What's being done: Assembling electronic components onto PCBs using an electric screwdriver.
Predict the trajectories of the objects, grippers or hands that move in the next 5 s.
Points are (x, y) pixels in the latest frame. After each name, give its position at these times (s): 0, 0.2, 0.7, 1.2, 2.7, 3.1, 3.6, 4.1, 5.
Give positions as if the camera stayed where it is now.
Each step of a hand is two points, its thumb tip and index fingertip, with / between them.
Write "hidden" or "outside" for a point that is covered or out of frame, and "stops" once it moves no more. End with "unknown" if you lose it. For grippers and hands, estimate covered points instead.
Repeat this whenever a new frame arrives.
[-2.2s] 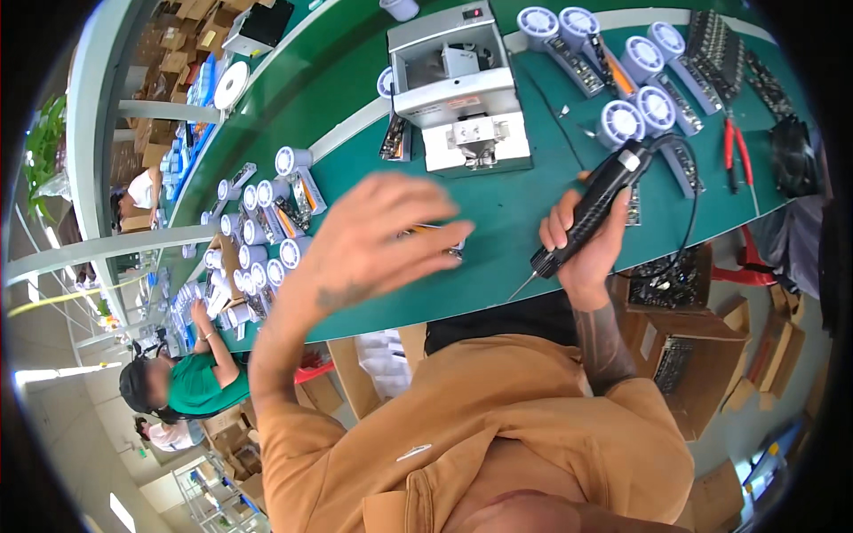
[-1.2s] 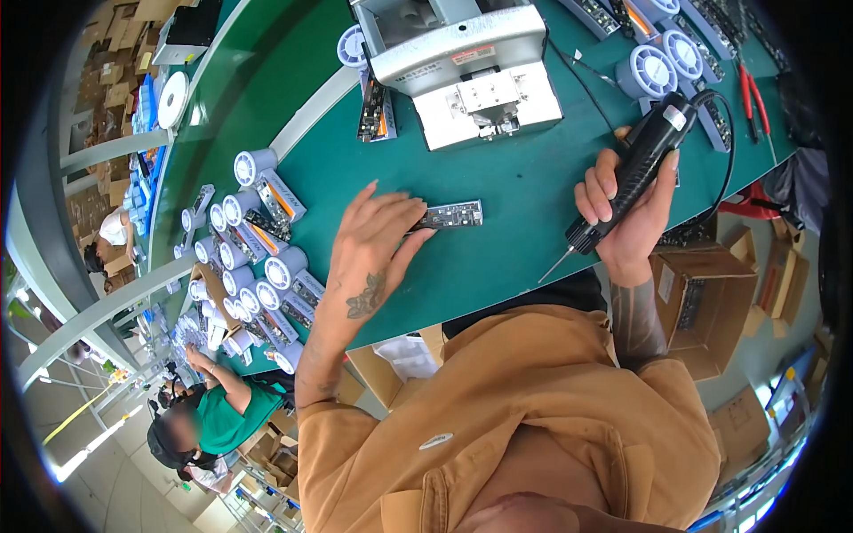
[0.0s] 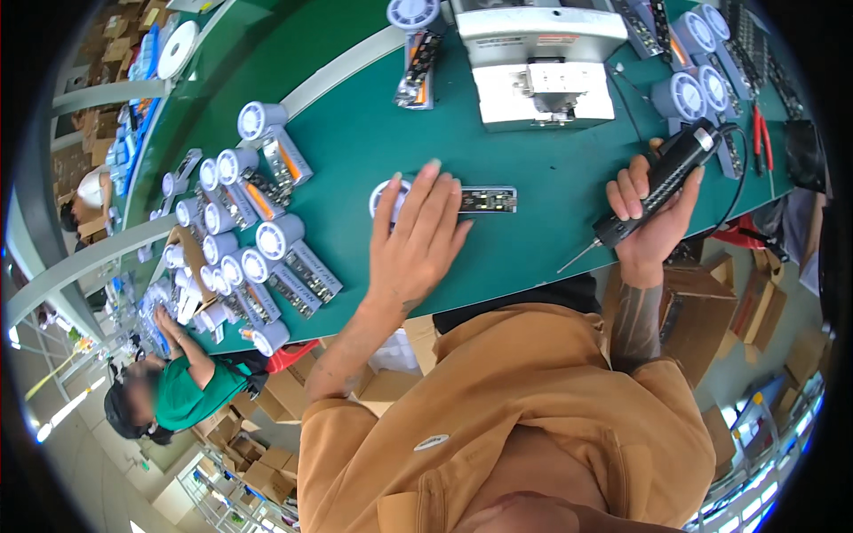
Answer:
black electric screwdriver: (656, 184) (656, 182) (773, 147) (701, 91) (695, 72) (697, 117) (711, 154) (711, 179) (776, 153)
lavender handheld fan with circuit board: (460, 200) (448, 197) (474, 184) (489, 182) (504, 186) (506, 188) (506, 188) (506, 188) (525, 191)
left hand: (456, 221)/(455, 186) (455, 219)/(466, 188) (466, 207)/(504, 181) (483, 202)/(514, 173) (503, 206)/(527, 178) (501, 208)/(529, 179) unknown

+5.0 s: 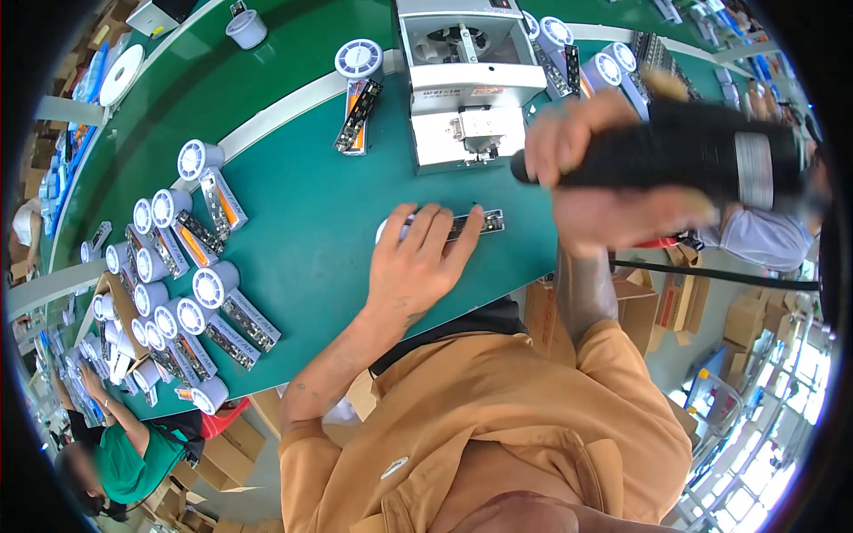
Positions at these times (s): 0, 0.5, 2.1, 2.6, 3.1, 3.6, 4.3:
black electric screwdriver: (666, 153) (581, 123) (565, 136) (554, 173) (640, 223) (553, 218) (651, 71)
lavender handheld fan with circuit board: (450, 227) (432, 231) (437, 234) (429, 238) (300, 211) (182, 102) (182, 102)
lavender handheld fan with circuit board: (245, 27) (245, 27) (245, 27) (245, 27) (245, 27) (199, 51) (403, 199)
left hand: (447, 243)/(467, 211) (427, 252)/(401, 177) (433, 252)/(414, 198) (431, 252)/(415, 198) (306, 235)/(268, 180) (221, 59)/(186, 53) (365, 231)/(371, 202)
right hand: (685, 221)/(577, 113) (610, 195)/(495, 64) (611, 195)/(488, 86) (564, 255)/(468, 139) (687, 239)/(637, 174) (584, 211)/(545, 190) (648, 126)/(584, 7)

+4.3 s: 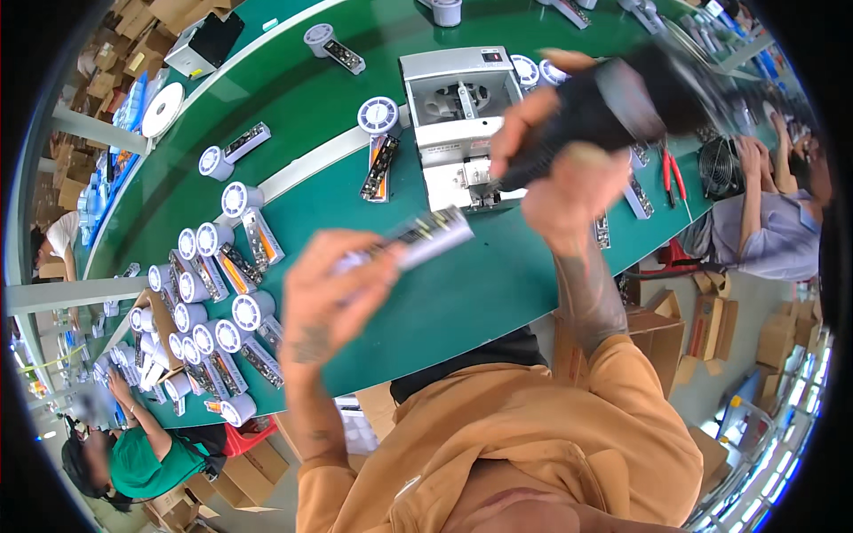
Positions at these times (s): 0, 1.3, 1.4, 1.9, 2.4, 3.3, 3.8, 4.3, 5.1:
black electric screwdriver: (606, 113) (599, 197) (589, 193) (577, 210) (561, 110) (582, 252) (555, 102) (507, 164) (622, 146)
lavender handheld fan with circuit board: (400, 247) (452, 276) (453, 275) (452, 272) (446, 272) (447, 271) (456, 270) stops
left hand: (385, 270)/(389, 245) (437, 296)/(456, 281) (438, 295)/(456, 280) (437, 295)/(458, 280) (434, 295)/(455, 278) (436, 294)/(454, 277) (444, 287)/(435, 237) unknown
right hand: (588, 170)/(553, 59) (612, 225)/(564, 150) (612, 224)/(564, 149) (578, 260)/(533, 179) (556, 165)/(518, 91) (579, 301)/(529, 214) (521, 135)/(501, 83) (494, 210)/(456, 144) (655, 185)/(545, 97)

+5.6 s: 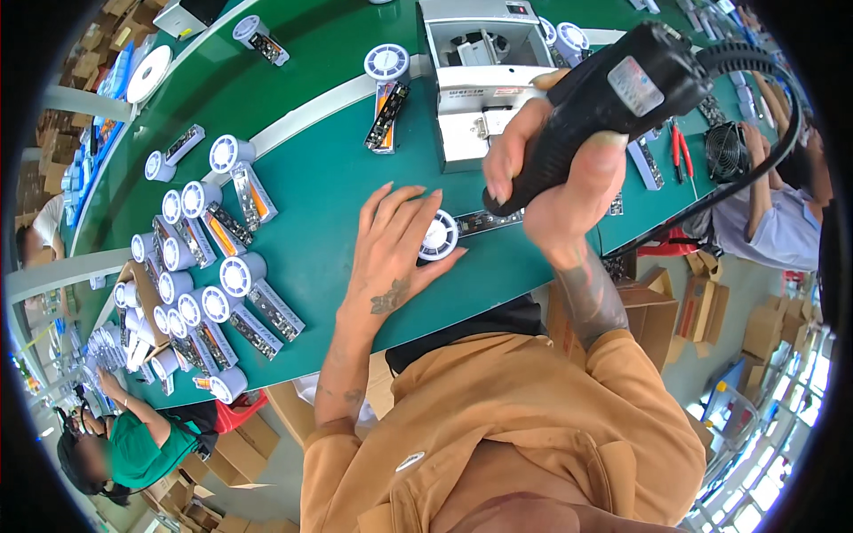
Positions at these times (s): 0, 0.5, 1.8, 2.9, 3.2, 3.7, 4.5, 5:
black electric screwdriver: (596, 117) (559, 153) (557, 219) (552, 216) (626, 197) (595, 22) (571, 99) (574, 109)
lavender handheld fan with circuit board: (464, 227) (454, 237) (279, 74) stops
lavender handheld fan with circuit board: (260, 40) (260, 40) (243, 39) (222, 30) (445, 160) (479, 214) (457, 212) (460, 212)
left hand: (453, 251)/(440, 199) (454, 254)/(442, 203) (236, 85)/(249, 60) (210, 67)/(208, 57) (327, 195)/(325, 188) (446, 238)/(445, 211) (458, 228)/(461, 197) (458, 227)/(460, 196)
right hand: (617, 152)/(535, 78) (548, 207)/(492, 144) (586, 206)/(544, 198) (576, 202)/(535, 191) (656, 203)/(595, 162) (560, 47)/(541, 32) (567, 129)/(517, 85) (569, 152)/(515, 95)

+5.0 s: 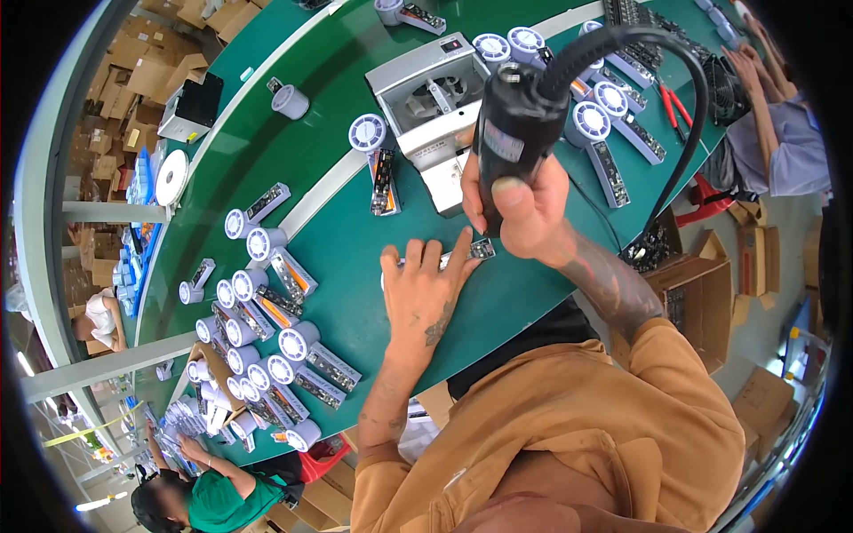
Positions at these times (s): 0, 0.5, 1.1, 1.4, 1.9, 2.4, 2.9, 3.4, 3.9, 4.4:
black electric screwdriver: (513, 133) (547, 172) (644, 138) (497, 74) (496, 75) (511, 119) (508, 149) (468, 72) (550, 131) (660, 170)
lavender handheld fan with circuit board: (448, 259) (447, 260) (445, 261) (448, 259) (449, 261) (449, 261) (450, 260) (462, 255) stops
left hand: (472, 261)/(465, 233) (473, 263)/(464, 234) (476, 265)/(463, 237) (478, 262)/(464, 239) (479, 262)/(463, 240) (479, 264)/(464, 241) (479, 264)/(464, 241) (495, 259)/(477, 240) stops
right hand: (509, 184)/(464, 137) (526, 233)/(483, 159) (662, 194)/(562, 67) (455, 127)/(454, 91) (479, 106)/(451, 70) (509, 158)/(462, 117) (499, 203)/(461, 157) (477, 118)/(443, 77) (553, 171)/(497, 130) (712, 248)/(585, 119)

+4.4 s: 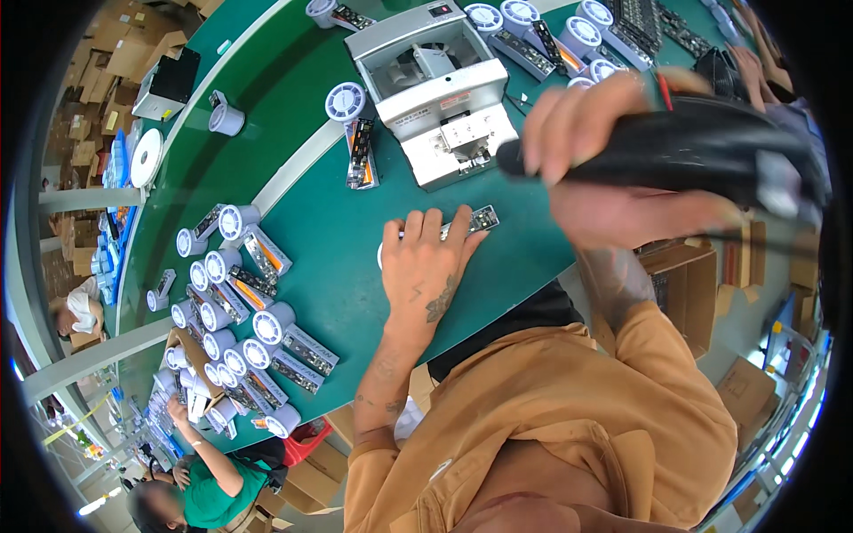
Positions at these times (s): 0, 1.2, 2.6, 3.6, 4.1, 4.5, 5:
black electric screwdriver: (666, 151) (542, 105) (455, 34) (461, 158) (453, 34) (487, 119) (490, 136)
lavender handheld fan with circuit board: (445, 231) (444, 231) (465, 232) (442, 254) (462, 236) (448, 247) (448, 247)
left hand: (477, 236)/(459, 215) (477, 236)/(459, 214) (486, 244)/(467, 198) (456, 270)/(438, 225) (452, 263)/(428, 205) stops
right hand: (715, 237)/(586, 89) (540, 158)/(483, 95) (446, 74)/(420, 47) (460, 239)/(405, 158) (456, 72)/(424, 41) (487, 172)/(430, 121) (490, 193)/(435, 141)

